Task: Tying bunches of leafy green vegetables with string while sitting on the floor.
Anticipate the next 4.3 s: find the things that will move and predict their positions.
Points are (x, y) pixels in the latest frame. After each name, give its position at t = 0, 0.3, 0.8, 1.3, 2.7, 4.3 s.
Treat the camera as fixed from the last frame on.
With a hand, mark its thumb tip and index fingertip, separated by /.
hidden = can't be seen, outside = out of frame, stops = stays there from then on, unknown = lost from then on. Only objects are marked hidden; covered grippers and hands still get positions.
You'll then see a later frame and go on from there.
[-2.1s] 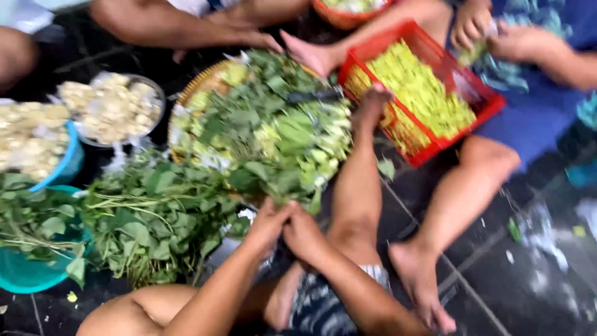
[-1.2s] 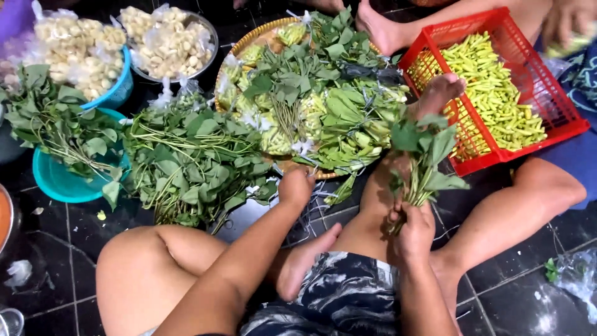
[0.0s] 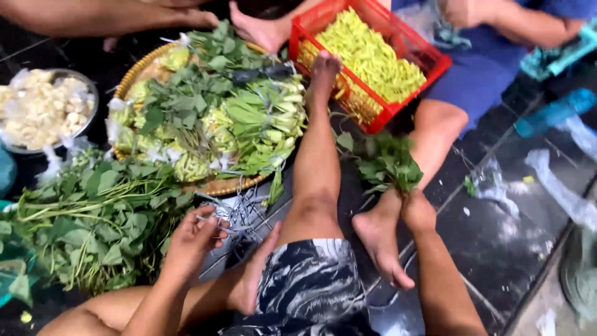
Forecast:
bunch of leafy green stems: (392, 168) (394, 175) (335, 158) (252, 189) outside outside
pale blue plastic string: (219, 220) (222, 226) (227, 218) (220, 229) outside outside
left hand: (210, 224)/(212, 213) (219, 243)/(214, 219) (236, 217)/(235, 210) (208, 244)/(208, 238) outside outside
right hand: (403, 197)/(411, 197) (410, 197)/(417, 198) (339, 190)/(340, 190) (266, 218)/(273, 212) outside outside

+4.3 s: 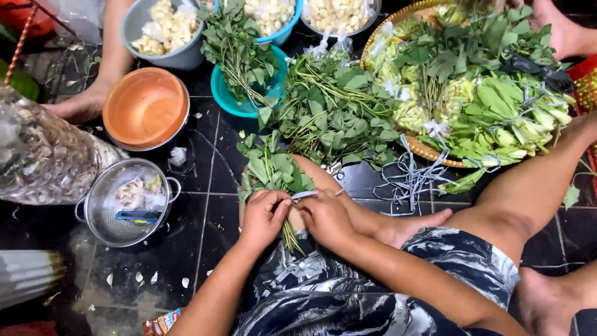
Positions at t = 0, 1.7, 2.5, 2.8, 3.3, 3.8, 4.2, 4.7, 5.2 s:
bunch of leafy green stems: (277, 182) (276, 176) (275, 179) (266, 173) (269, 174) (266, 176) (268, 178) (278, 170) (270, 167)
pale blue plastic string: (298, 196) (294, 196) (291, 188) (274, 182) (270, 182) (273, 193) (272, 195) (281, 187) (275, 192)
left hand: (287, 201)/(289, 201) (274, 199)/(276, 197) (283, 188)/(281, 190) (280, 188)/(278, 187) (272, 190)/(272, 179) (268, 197)/(269, 191) (269, 207)/(267, 203) (252, 190)/(247, 179) (268, 198)/(270, 194)
right hand: (299, 215)/(298, 209) (407, 178)/(411, 155) (388, 171)/(384, 161) (278, 189)/(278, 178) (277, 195)/(276, 189) (279, 195)/(277, 195) (282, 198)/(279, 200) (291, 188)/(290, 188) (284, 196)/(282, 190)

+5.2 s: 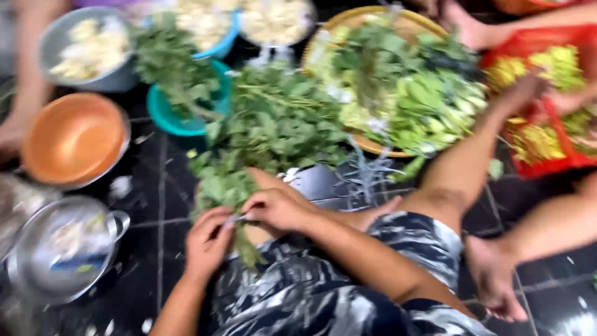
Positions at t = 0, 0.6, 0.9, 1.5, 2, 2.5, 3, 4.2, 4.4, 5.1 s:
bunch of leafy green stems: (229, 194) (224, 197) (231, 199) (233, 203) (235, 205) (231, 201) (224, 207) (196, 79) stops
pale blue plastic string: (237, 218) (238, 213) (234, 218) (237, 219) (247, 229) (240, 230) (236, 234) (206, 101) stops
left hand: (230, 226)/(232, 222) (232, 226)/(228, 218) (238, 229)/(241, 219) (238, 228)/(240, 223) (239, 227)/(239, 222) (227, 233)/(231, 231) (237, 229)/(210, 219) (256, 102)/(252, 103) (258, 108)/(246, 101) (275, 140)/(278, 146)
right hand: (246, 221)/(244, 215) (260, 212)/(258, 213) (247, 219)/(242, 212) (247, 238)/(246, 231) (249, 230)/(248, 225) (251, 242)/(247, 241) (271, 252)/(254, 248) (343, 209)/(338, 203) (338, 208)/(334, 203) (322, 181)/(328, 163)

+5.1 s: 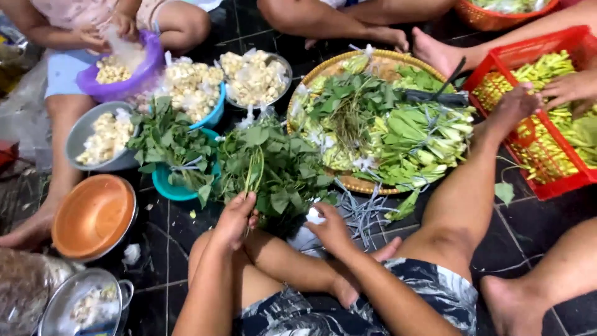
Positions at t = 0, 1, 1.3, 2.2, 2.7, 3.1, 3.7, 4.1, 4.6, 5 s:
bunch of leafy green stems: (255, 163) (277, 199) (295, 222) (501, 180) (497, 210) (494, 210) (486, 210) (486, 213) stops
tied bundle of light green mustard greens: (418, 174) (418, 174) (418, 174) (418, 174) (418, 174) (414, 158) (419, 142) (403, 173) (402, 181) (409, 182)
left hand: (251, 198)/(255, 203) (294, 225)/(294, 229) (317, 249)/(311, 242) (368, 232)/(372, 224) (400, 196)/(400, 194) (409, 153)/(407, 156) (400, 96)/(403, 99) (420, 187)/(423, 177) (384, 163)/(382, 152) (382, 173)/(381, 167)
right hand: (308, 228)/(311, 209) (316, 218)/(315, 216) (307, 231)/(306, 245) (459, 203)/(450, 204) (477, 216)/(468, 217) (476, 217)/(468, 218) (470, 217)/(462, 217) (473, 217)/(465, 217) (472, 219)/(464, 217) (466, 221)/(460, 220)

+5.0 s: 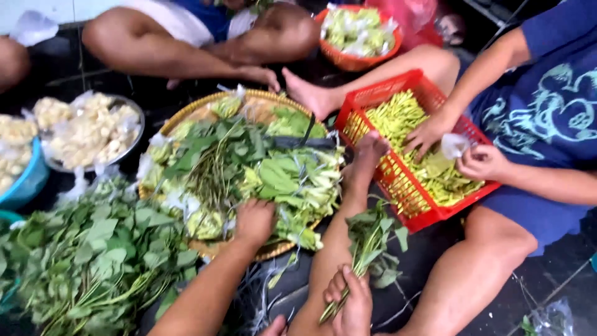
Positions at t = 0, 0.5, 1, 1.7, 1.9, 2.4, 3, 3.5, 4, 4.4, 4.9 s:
bunch of leafy green stems: (368, 252) (364, 242) (361, 244) (176, 244) outside outside outside outside outside outside outside
pale blue plastic string: hidden (250, 245) (245, 219) outside outside outside outside outside outside outside outside
left hand: (271, 215)/(270, 207) (267, 221)/(267, 217) (244, 209)/(248, 212) outside outside outside outside outside outside outside outside
right hand: (347, 267)/(342, 266) (344, 261)/(339, 260) (342, 256)/(335, 256) (174, 298)/(164, 288) outside outside outside outside outside outside outside

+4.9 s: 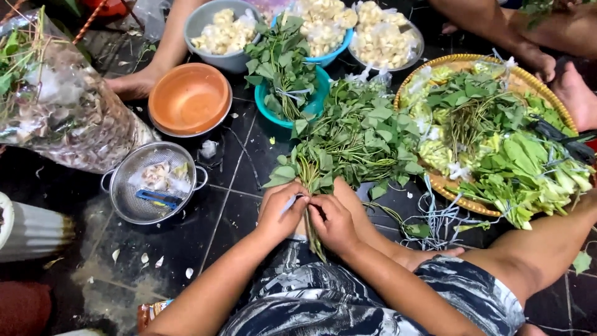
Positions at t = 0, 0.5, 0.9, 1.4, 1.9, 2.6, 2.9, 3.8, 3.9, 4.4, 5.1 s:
pale blue plastic string: (297, 199) (295, 204) (297, 207) (299, 203) (312, 214) (305, 202) (307, 203) (308, 212) (305, 215) (310, 212) hidden
left hand: (307, 200)/(310, 199) (304, 205)/(303, 204) (305, 206)/(305, 205) (301, 203)/(300, 205) (311, 216)/(306, 212) (306, 204)/(303, 205) (305, 209)/(302, 208) (291, 209)/(295, 209) (291, 210)/(294, 211) (292, 214)/(295, 211) (317, 193)/(298, 188)
right hand: (310, 208)/(308, 203) (312, 209)/(313, 208) (323, 202)/(329, 201) (328, 206)/(334, 208) (321, 216)/(317, 218) (307, 214)/(312, 214) (307, 216)/(314, 218) (314, 216)/(316, 214) (315, 217)/(316, 215) (314, 216)/(308, 214) (450, 204)/(464, 190)

